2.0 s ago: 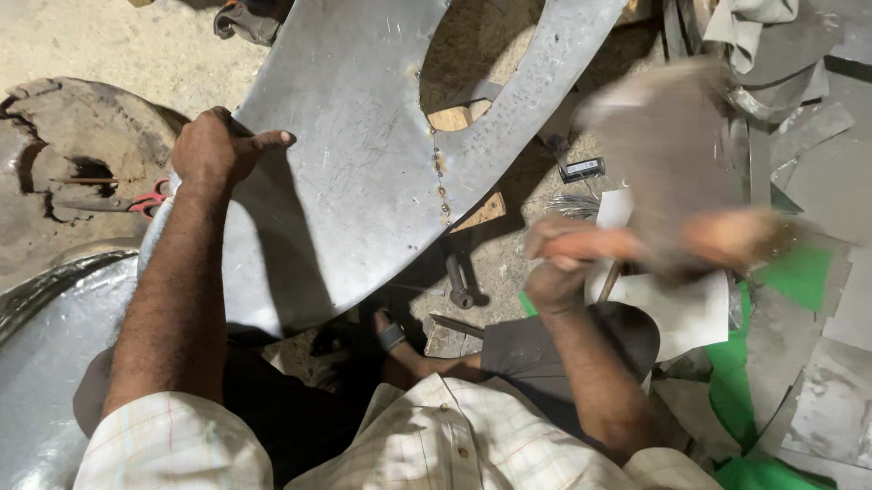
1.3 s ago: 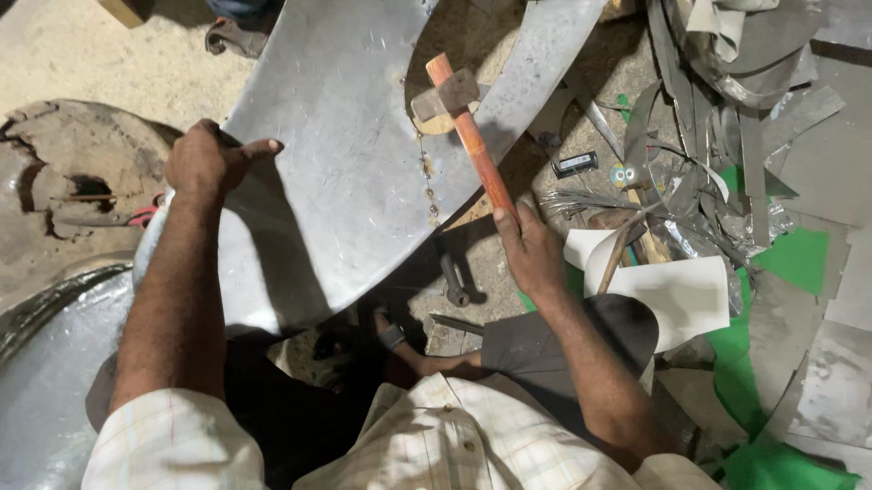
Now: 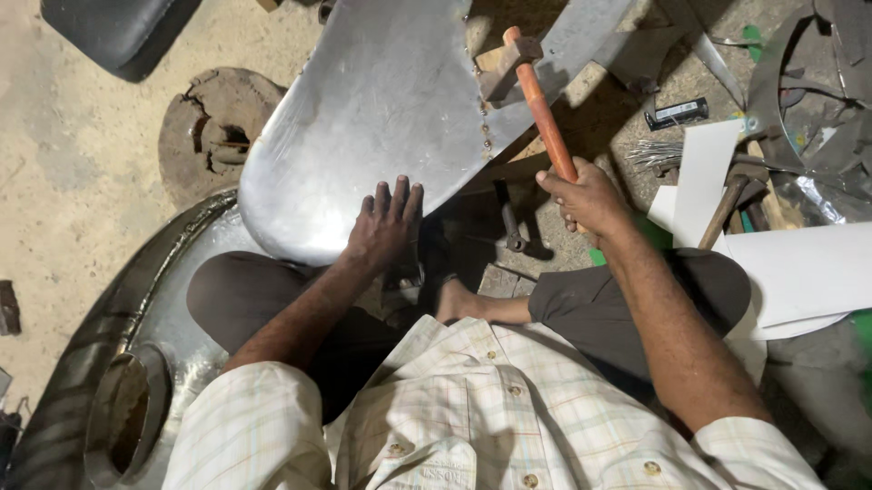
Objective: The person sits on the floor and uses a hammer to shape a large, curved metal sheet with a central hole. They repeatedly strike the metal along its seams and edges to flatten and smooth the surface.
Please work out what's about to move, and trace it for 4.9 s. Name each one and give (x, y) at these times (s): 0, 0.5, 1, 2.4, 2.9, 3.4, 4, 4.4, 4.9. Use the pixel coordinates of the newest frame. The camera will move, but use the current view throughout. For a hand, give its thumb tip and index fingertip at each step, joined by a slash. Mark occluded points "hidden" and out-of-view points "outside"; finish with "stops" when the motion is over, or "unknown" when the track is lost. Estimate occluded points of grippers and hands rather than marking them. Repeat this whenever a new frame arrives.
hammer with orange wooden handle: (537, 102) (638, 121) (594, 115) (566, 129) (584, 131) (644, 70) (656, 47) (550, 137) (599, 111)
large curved metal sheet with oval hole: (395, 102) (317, 128) (383, 132) (412, 130) (402, 121) (392, 132) (396, 123) (400, 127) (409, 121)
left hand: (403, 221)/(414, 182) (338, 198)/(360, 159) (412, 220)/(418, 180) (278, 213)/(283, 245) (276, 217)/(284, 242) (277, 214)/(289, 242) (272, 208)/(287, 241) (272, 202)/(285, 239) (280, 207)/(285, 244)
right hand: (540, 179)/(553, 181) (598, 134)/(615, 135) (588, 177)/(598, 181) (509, 200)/(521, 208) (580, 197)/(585, 209) (666, 181)/(644, 193) (674, 150)/(650, 175) (601, 171)/(600, 185) (620, 164)/(612, 156)

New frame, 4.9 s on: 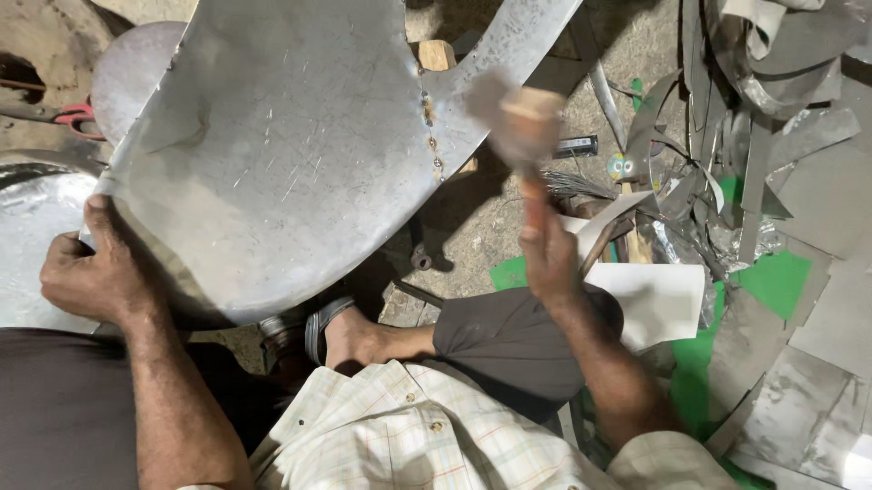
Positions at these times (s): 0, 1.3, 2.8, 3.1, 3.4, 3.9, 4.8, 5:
hammer with orange wooden handle: (529, 161) (463, 163) (451, 156) (459, 168) (475, 166) (490, 215) (628, 218) (514, 174)
large curved metal sheet with oval hole: (313, 129) (344, 51) outside (339, 47) (319, 77) (324, 81) (306, 89) (306, 88)
left hand: (98, 206)/(105, 258) (98, 178)/(105, 225) (396, 312)/(395, 303) (382, 290)/(382, 275) (187, 152)/(99, 101) (181, 114)/(129, 139) (131, 64)/(94, 97) (129, 67)/(95, 98)
right hand: (545, 224)/(532, 206) (465, 217)/(480, 228) (446, 205)/(454, 219) (452, 214)/(459, 226) (475, 231)/(481, 237) (496, 275)/(495, 292) (547, 235)/(535, 243) (514, 225)/(514, 241)

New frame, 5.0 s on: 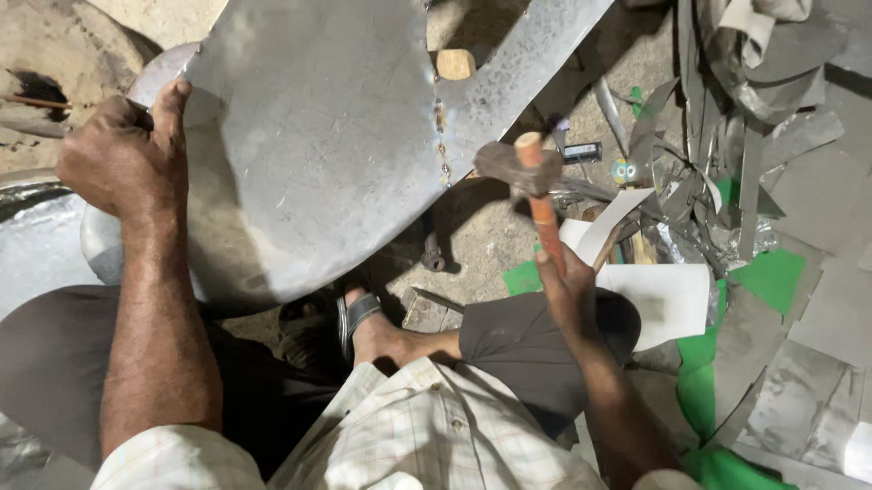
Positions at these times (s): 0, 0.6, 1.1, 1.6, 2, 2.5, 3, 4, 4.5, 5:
hammer with orange wooden handle: (538, 197) (557, 131) (552, 116) (536, 117) (494, 150) (512, 131) (505, 171) (594, 174) (627, 184) (661, 186)
large curved metal sheet with oval hole: (334, 116) (350, 80) (349, 78) (347, 94) (351, 110) (354, 111) (357, 100) (377, 137) (373, 145) (399, 145)
left hand: (177, 103)/(142, 132) (174, 93)/(141, 125) (191, 109)/(152, 140) (226, 130)/(164, 156) (236, 145)/(179, 170) (238, 150)/(185, 187) (258, 128)/(214, 161) (285, 160)/(244, 201) (278, 170)/(236, 210) (313, 180)/(275, 213)
right hand: (541, 246)/(538, 259) (571, 221)/(549, 220) (560, 220)/(548, 232) (550, 215)/(538, 228) (522, 222)/(524, 233) (521, 214)/(524, 226) (523, 235)/(525, 249) (569, 235)/(564, 227) (591, 247)/(570, 244) (623, 265)/(599, 230)

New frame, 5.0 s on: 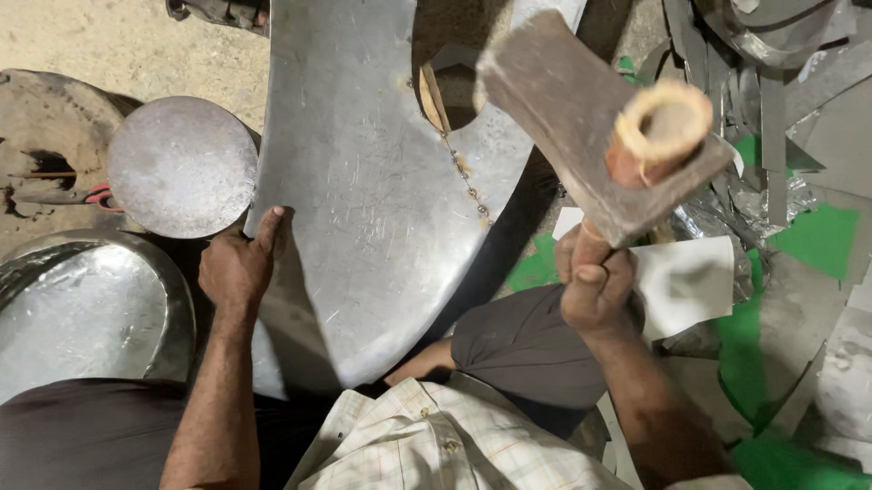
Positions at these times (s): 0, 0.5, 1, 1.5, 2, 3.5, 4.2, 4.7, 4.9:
hammer with orange wooden handle: (616, 170) (617, 148) (644, 152) (660, 103) (557, 134) (464, 166) (497, 119) (537, 211) (528, 220)
large curved metal sheet with oval hole: (368, 163) (347, 176) (333, 186) (337, 191) (340, 189) (313, 164) (327, 80) (312, 23) (314, 83)
left hand: (282, 213)/(256, 248) (248, 215)/(217, 253) (231, 207)/(197, 242) (233, 203)/(202, 239) (234, 205)/(201, 238) (215, 145)/(164, 179) (198, 125)/(144, 150) (412, 290)/(409, 231) (430, 298)/(442, 265)
right hand: (583, 262)/(562, 225) (569, 240)/(555, 239) (584, 233)/(567, 232) (587, 207)/(577, 218) (534, 213)/(537, 218) (503, 223)/(515, 217) (494, 208)/(507, 209) (513, 214)/(519, 222) (512, 210)/(516, 218)

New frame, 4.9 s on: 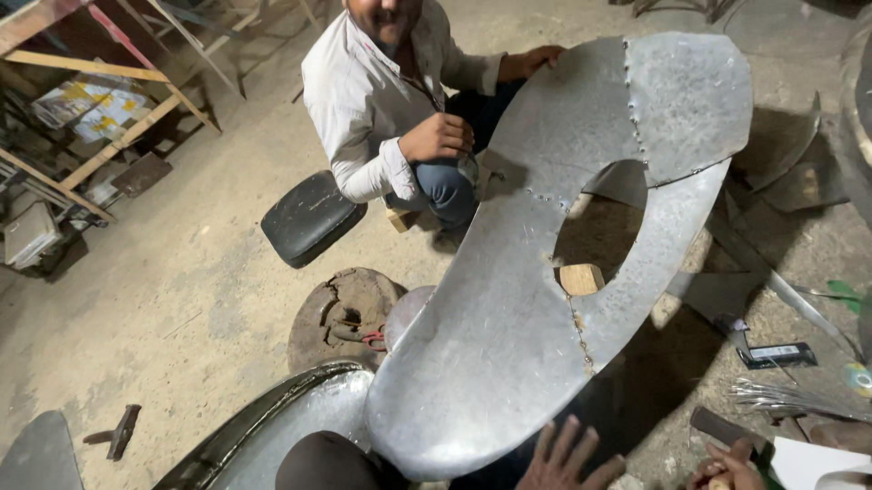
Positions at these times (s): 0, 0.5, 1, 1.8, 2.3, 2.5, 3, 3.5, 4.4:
hammer with orange wooden handle: (729, 446) (732, 449) (724, 443) (736, 455) (737, 455) (738, 457) (738, 457) (732, 456) (695, 485)
large curved metal sheet with oval hole: (525, 259) (525, 259) (525, 259) (525, 259) (525, 259) (525, 259) (525, 259) (512, 308) (507, 316)
left hand: outside/(611, 458) (607, 478)/(605, 443) (600, 472)/(564, 405) (591, 423)/(557, 358) (648, 420)/(611, 352) (656, 394)/(611, 335) (615, 420)/(587, 353) (426, 359)/(392, 338) (454, 307)/(433, 315)
right hand: (706, 431)/(711, 440) (707, 433)/(722, 440) (717, 429)/(731, 454) (719, 437)/(732, 417) (721, 436)/(729, 427) (723, 438)/(729, 421) (726, 438)/(725, 442) (723, 443)/(718, 439) (525, 428)/(527, 420)

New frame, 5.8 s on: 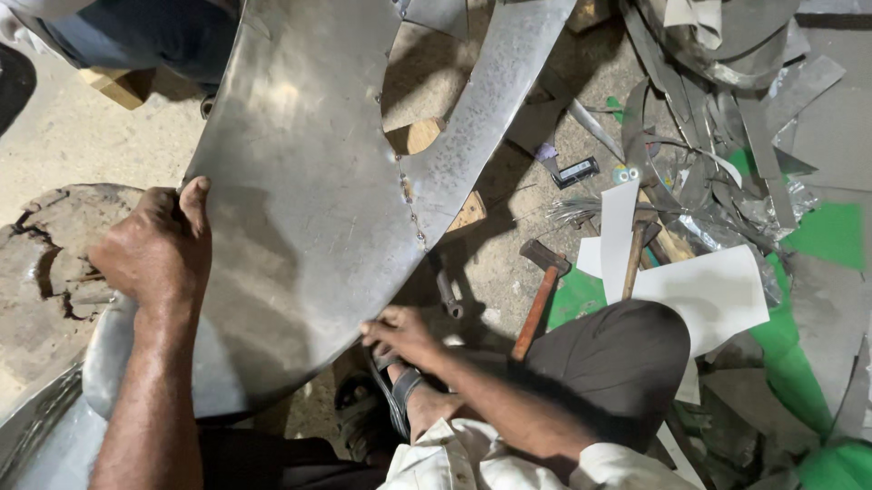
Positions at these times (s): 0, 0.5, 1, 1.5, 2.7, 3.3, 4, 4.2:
hammer with orange wooden handle: (541, 294) (539, 289) (554, 235) (712, 262) (545, 152) (580, 187) (542, 173) (475, 209)
large curved metal sheet with oval hole: (320, 184) (315, 195) (320, 218) (338, 222) (339, 215) (337, 202) stops
left hand: (196, 195)/(179, 220) (221, 183)/(187, 203) (233, 185)/(199, 198) (223, 187)/(219, 196) (227, 200)/(218, 208) (235, 184)/(214, 200) (232, 196)/(207, 215) (240, 191)/(200, 204)
right hand: (363, 316)/(365, 317) (514, 282)/(521, 280) (552, 277)/(557, 286) (590, 263)/(574, 253) (556, 216)/(548, 224) (533, 209)/(537, 224) (549, 233)/(535, 235) (516, 238)/(514, 238)

